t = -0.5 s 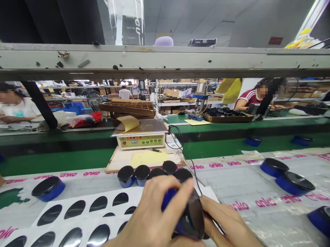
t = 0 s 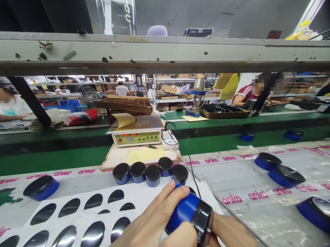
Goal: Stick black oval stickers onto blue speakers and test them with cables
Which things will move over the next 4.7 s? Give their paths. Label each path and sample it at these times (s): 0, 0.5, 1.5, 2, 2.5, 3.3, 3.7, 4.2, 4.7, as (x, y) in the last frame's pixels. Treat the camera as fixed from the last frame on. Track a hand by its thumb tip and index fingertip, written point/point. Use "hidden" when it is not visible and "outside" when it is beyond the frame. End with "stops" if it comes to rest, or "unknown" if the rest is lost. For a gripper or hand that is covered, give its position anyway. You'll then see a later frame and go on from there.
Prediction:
blue speaker with black top: (179, 174) (179, 174) (178, 173) (204, 174) (121, 144) (116, 151) stops
blue speaker with black top: (178, 206) (182, 203) (175, 204) (186, 198) (183, 199) (181, 172) hidden hidden hidden
blue speaker with black top: (153, 175) (153, 175) (153, 175) (153, 175) (153, 175) (155, 177) (156, 196) (150, 204) (150, 204)
blue speaker with black top: (166, 166) (166, 166) (166, 166) (166, 166) (166, 166) (166, 166) (164, 167) (147, 172) (144, 184)
black test cable: (197, 182) (203, 184) (216, 171) (226, 205) (223, 205) (220, 206) (205, 186) (183, 159) (179, 166)

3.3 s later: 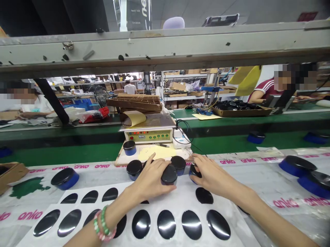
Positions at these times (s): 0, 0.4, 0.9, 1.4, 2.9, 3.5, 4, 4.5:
blue speaker with black top: (195, 172) hidden hidden hidden (189, 178) (189, 178) (189, 178) (195, 173)
blue speaker with black top: (169, 175) (171, 194) (170, 203) (170, 203) (163, 200) (148, 209) (138, 218) outside
blue speaker with black top: (178, 165) (177, 165) (163, 170) (163, 182) (32, 196) (39, 190) stops
black test cable: (241, 210) (225, 188) (202, 158) (201, 166) (200, 162) (190, 163) (193, 164) (222, 199)
left hand: (175, 190)/(174, 166) (176, 214)/(176, 183) (171, 198)/(155, 156) (166, 194)/(163, 159) (46, 185)/(26, 188) (161, 239)/(153, 183) (136, 228)/(138, 186) (28, 201)/(14, 204)
right hand: (194, 174)/(194, 171) (182, 170)/(183, 166) (167, 170)/(168, 166) (164, 169)/(162, 166) (159, 196)/(162, 194) (154, 201)/(151, 193) (152, 204)/(152, 182) (190, 169)/(193, 166)

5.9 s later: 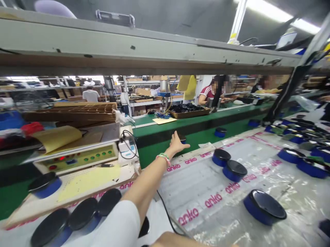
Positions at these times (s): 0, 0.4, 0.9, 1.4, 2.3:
blue speaker with black top: (181, 141) (166, 139) hidden hidden hidden
black test cable: (129, 213) (120, 197) (47, 217) (75, 196) (77, 197)
left hand: (186, 138)/(182, 135) (162, 131)/(166, 133) (4, 207)/(29, 208) outside/(45, 204) outside

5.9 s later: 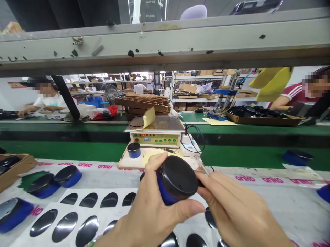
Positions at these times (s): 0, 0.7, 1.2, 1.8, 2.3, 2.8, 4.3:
blue speaker with black top: (176, 180) (180, 174) (166, 191) (182, 187) (176, 184) hidden hidden
blue speaker with black top: hidden hidden hidden outside outside (264, 185) (183, 179)
black test cable: (212, 169) (209, 168) (215, 176) (261, 202) (267, 205) (277, 210) (222, 172)
left hand: (197, 204)/(166, 153) (178, 187)/(194, 196) (163, 201)/(174, 167) (227, 186)/(232, 166) outside (247, 169)/(237, 168) (179, 190)/(204, 205)
right hand: (205, 187)/(193, 181) (192, 177)/(186, 184) (182, 201)/(183, 210) outside unknown

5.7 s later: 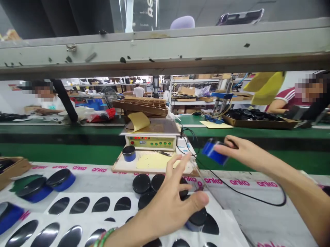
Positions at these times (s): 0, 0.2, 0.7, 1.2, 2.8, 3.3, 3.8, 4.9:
blue speaker with black top: (216, 152) (195, 191) (172, 177) (172, 171) (196, 181) (197, 187) stops
blue speaker with black top: outside outside outside outside outside outside (214, 154) (174, 165)
black test cable: (247, 197) (238, 229) (202, 180) (219, 240) (320, 234) (292, 230) (270, 226) (216, 235)
left hand: (208, 197)/(190, 154) (181, 179)/(195, 167) (167, 164)/(176, 161) (184, 193)/(174, 152) (206, 195)/(204, 175) outside (232, 143)/(249, 152) (175, 177)/(191, 167)
right hand: (213, 148)/(232, 152) (201, 174)/(217, 189) (205, 194)/(196, 196) (191, 177)/(189, 192) outside unknown

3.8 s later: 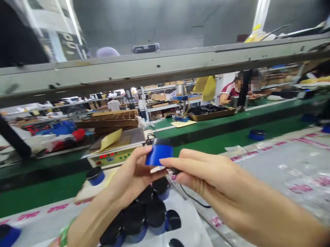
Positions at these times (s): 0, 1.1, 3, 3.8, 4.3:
blue speaker with black top: (160, 154) (107, 177) (179, 214) stops
black test cable: (196, 200) (165, 227) (207, 183) stops
left hand: (151, 144)/(165, 147) (106, 188)/(100, 176) (145, 217)/(148, 189) (102, 218)/(104, 191) (100, 222)/(103, 192)
right hand: (174, 174)/(161, 183) (126, 178)/(117, 186) unknown

